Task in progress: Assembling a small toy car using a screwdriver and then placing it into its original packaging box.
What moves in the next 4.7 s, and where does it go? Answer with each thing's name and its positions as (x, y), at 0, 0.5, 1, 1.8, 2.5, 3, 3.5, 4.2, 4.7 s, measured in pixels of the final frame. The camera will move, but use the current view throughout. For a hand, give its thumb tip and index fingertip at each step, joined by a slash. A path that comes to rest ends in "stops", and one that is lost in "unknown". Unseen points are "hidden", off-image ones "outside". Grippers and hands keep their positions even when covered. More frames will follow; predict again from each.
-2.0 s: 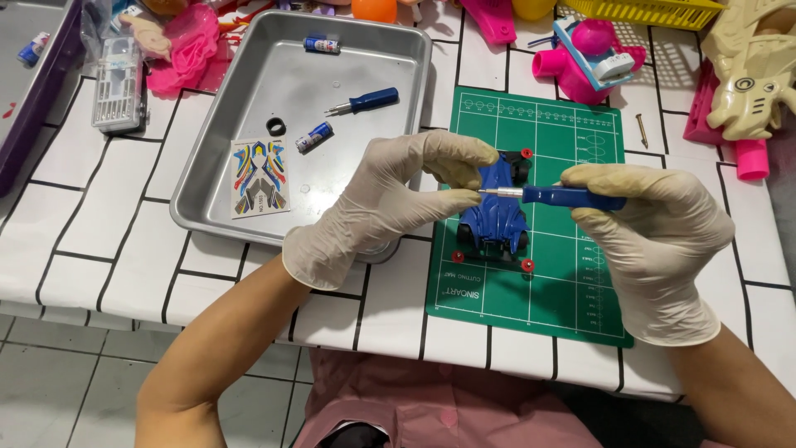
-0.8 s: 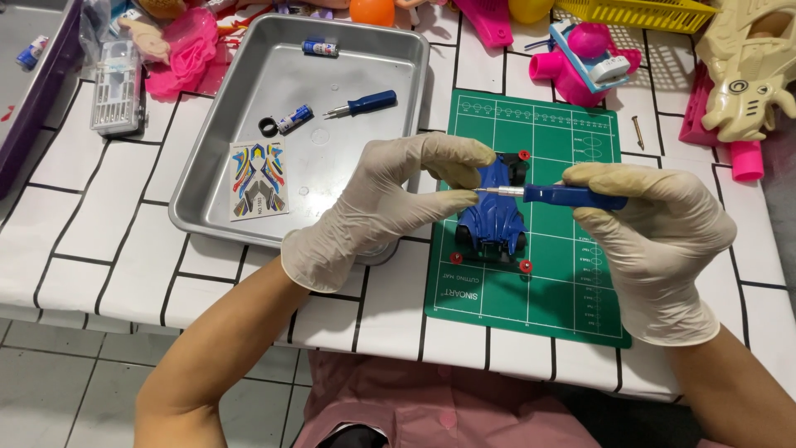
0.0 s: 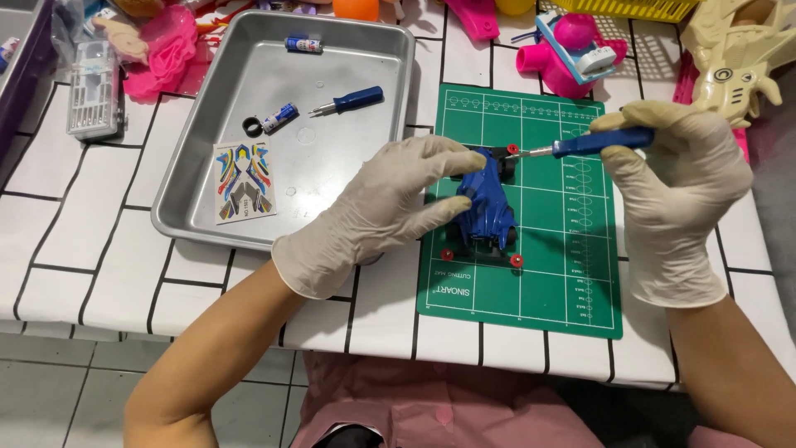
blue-handled screwdriver: (587, 144) (562, 110) (540, 106) (535, 108) (541, 110) (544, 111) (542, 111) (547, 110) (554, 109)
left hand: (469, 205)/(481, 162) (469, 258)/(491, 187) (467, 262)/(485, 191) stops
right hand: (601, 145)/(639, 110) (570, 96)/(611, 72) (538, 92)/(564, 67) (530, 99)/(553, 77) (546, 103)/(554, 68) (545, 105)/(556, 69) (542, 107)/(553, 73) (548, 97)/(569, 65) (553, 89)/(581, 61)

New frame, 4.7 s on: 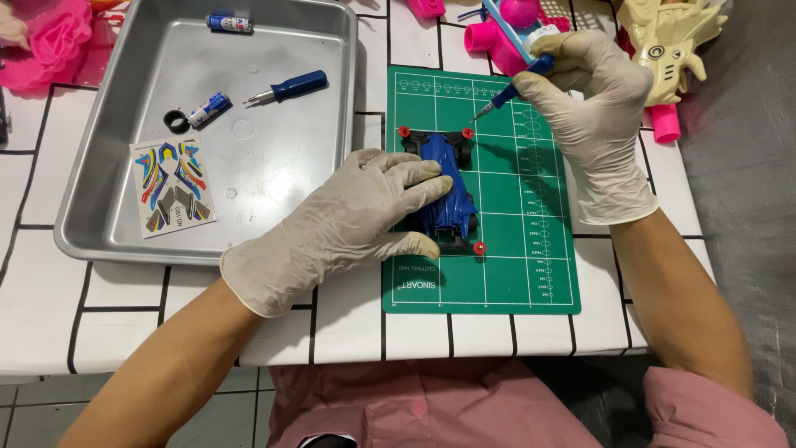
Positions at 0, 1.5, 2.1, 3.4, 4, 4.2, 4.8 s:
blue-handled screwdriver: (511, 91) (513, 150) (510, 159) (520, 149) (515, 94) (507, 93) (500, 94)
left hand: (434, 257)/(449, 180) (440, 182)/(435, 158) (443, 186)/(431, 162) (445, 181)/(437, 145) (456, 227)/(454, 185) stops
right hand: (509, 70)/(535, 40) (509, 163)/(543, 99) (497, 172)/(537, 106) (503, 160)/(558, 88) (499, 97)/(542, 57) (492, 97)/(529, 59) (486, 102)/(517, 60)

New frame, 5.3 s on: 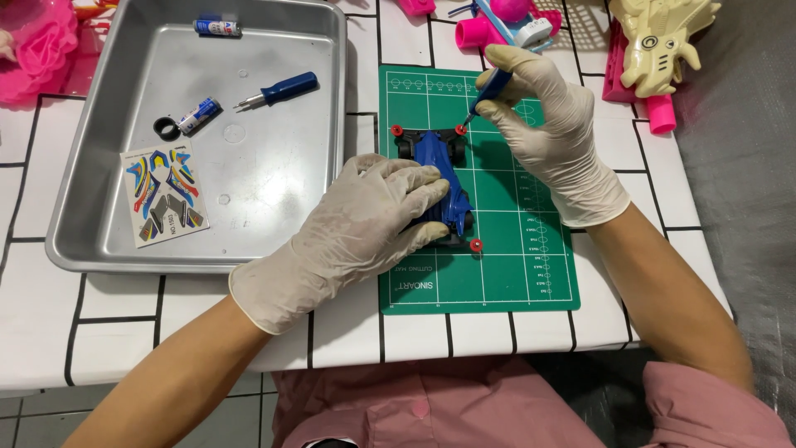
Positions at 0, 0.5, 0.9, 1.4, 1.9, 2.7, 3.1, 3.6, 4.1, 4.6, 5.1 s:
blue-handled screwdriver: (489, 91) (485, 97) (485, 97) (483, 97) (483, 95) (485, 97) (486, 96) (485, 101) (498, 98) (437, 100) (381, 166)
blue-handled screwdriver: (281, 91) (281, 91) (281, 91) (281, 91) (281, 91) (281, 91) (281, 91) (281, 91) (281, 91) (288, 91) (200, 47)
left hand: (447, 228)/(447, 186) (446, 228)/(446, 186) (446, 229)/(446, 186) (445, 229)/(447, 184) (446, 229)/(446, 184) (447, 230)/(446, 185) (447, 231)/(446, 186) (447, 232)/(446, 187) (449, 234)/(447, 182) (274, 87)/(259, 88) (204, 46)/(204, 52)
right hand: (474, 100)/(495, 52) (486, 92)/(488, 58) (475, 93)/(487, 63) (487, 88)/(485, 56) (484, 92)/(487, 50) (486, 87)/(492, 52) (491, 93)/(486, 54) (487, 91)/(494, 60) (508, 77)/(517, 59) (468, 107)/(467, 81) (398, 182)/(387, 164)

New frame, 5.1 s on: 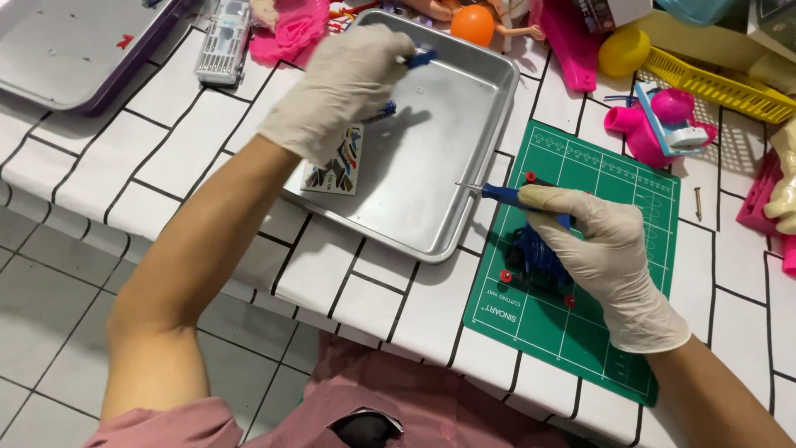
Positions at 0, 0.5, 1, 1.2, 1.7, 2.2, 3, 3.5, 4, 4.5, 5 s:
blue-handled screwdriver: (516, 198) (491, 189) (461, 185) stops
blue-handled screwdriver: (408, 61) (262, 93) stops
blue toy car: (541, 250) (541, 250) (541, 250) (541, 250) (541, 250) (541, 250) (557, 228) (554, 233) (578, 201) (643, 185) (573, 223)
white cardboard box base: hidden hidden outside outside outside outside (702, 195) (729, 260) (696, 345) (561, 267) (554, 262)
left hand: (413, 61)/(407, 65) (261, 110)/(252, 87) (283, 104)/(284, 76) (308, 92)/(310, 69) (421, 124)/(434, 91) (509, 262)/(566, 194) (535, 273)/(575, 232) (540, 280)/(569, 244) (565, 267)/(616, 210) (617, 221)/(697, 188) (562, 280)/(605, 238)
right hand: (529, 216)/(528, 197) (516, 202)/(499, 187) (734, 70)/(771, 17) outside (621, 16)/outside (685, 92)/(701, 67) (786, 314)/(776, 289) outside outside (593, 380)/(571, 351) (586, 384)/(565, 362)

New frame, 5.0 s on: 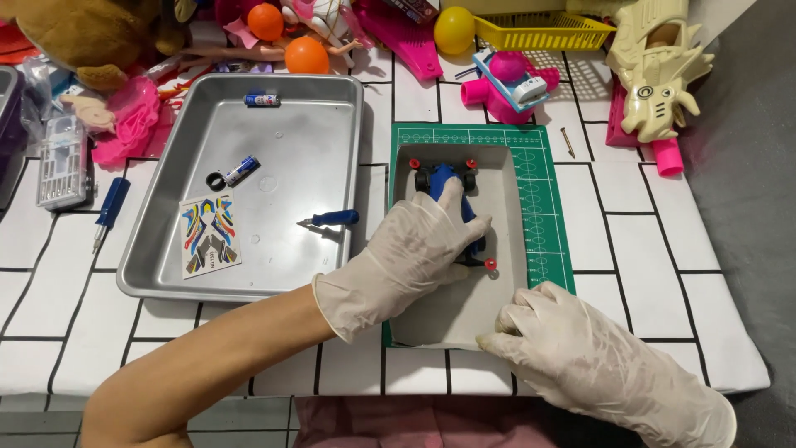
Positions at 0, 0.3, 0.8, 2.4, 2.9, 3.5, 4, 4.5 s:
colorful sticker sheet: (210, 234) (210, 234) (210, 234) (211, 211) (466, 278) hidden hidden hidden
printed toy car box lid: outside outside outside hidden hidden (563, 165) (471, 178) (467, 225)
left hand: (465, 265)/(480, 214) (456, 254)/(469, 213) (395, 250)/(397, 208) (160, 201)/(175, 181) (424, 288)/(447, 227) (384, 257)/(414, 121) (384, 231)/(381, 149) (374, 225)/(389, 211)
right hand: (516, 355)/(489, 343) (506, 356)/(488, 340) (485, 114)/(468, 91) unknown

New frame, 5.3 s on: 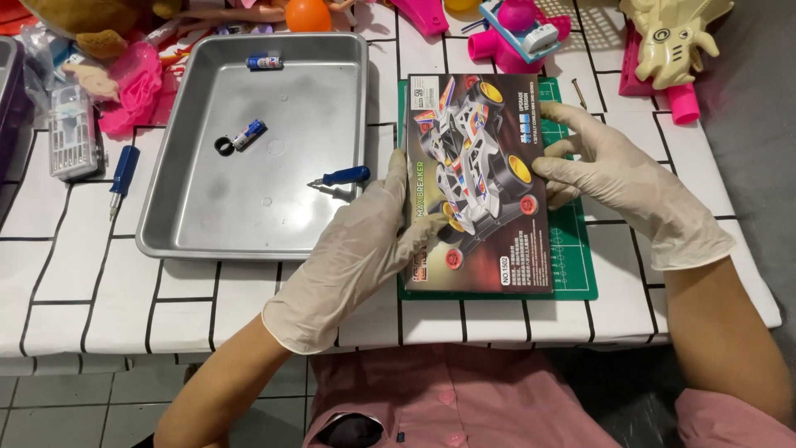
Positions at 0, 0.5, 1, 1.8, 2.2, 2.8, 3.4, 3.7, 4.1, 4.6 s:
printed toy car box lid: (476, 184) (487, 176) (488, 180) (488, 188) (484, 190) (484, 199) (483, 197) (481, 197) stops
left hand: (442, 221)/(405, 149) (438, 92)/(400, 53) (465, 81)/(402, 95) (551, 85)/(496, 99) (550, 84)/(503, 95) (544, 126)/(502, 129) (527, 106)/(500, 101) (510, 115)/(473, 111) (494, 122)/(465, 102) (483, 129)/(456, 83)
right hand: (536, 165)/(538, 107) (540, 149)/(533, 102) (545, 147)/(543, 95) (543, 147)/(543, 90) (540, 149)/(539, 89) (532, 149)/(534, 101) (519, 153)/(521, 122) (523, 154)/(530, 119) (514, 175)/(516, 137) (511, 176)/(514, 141)

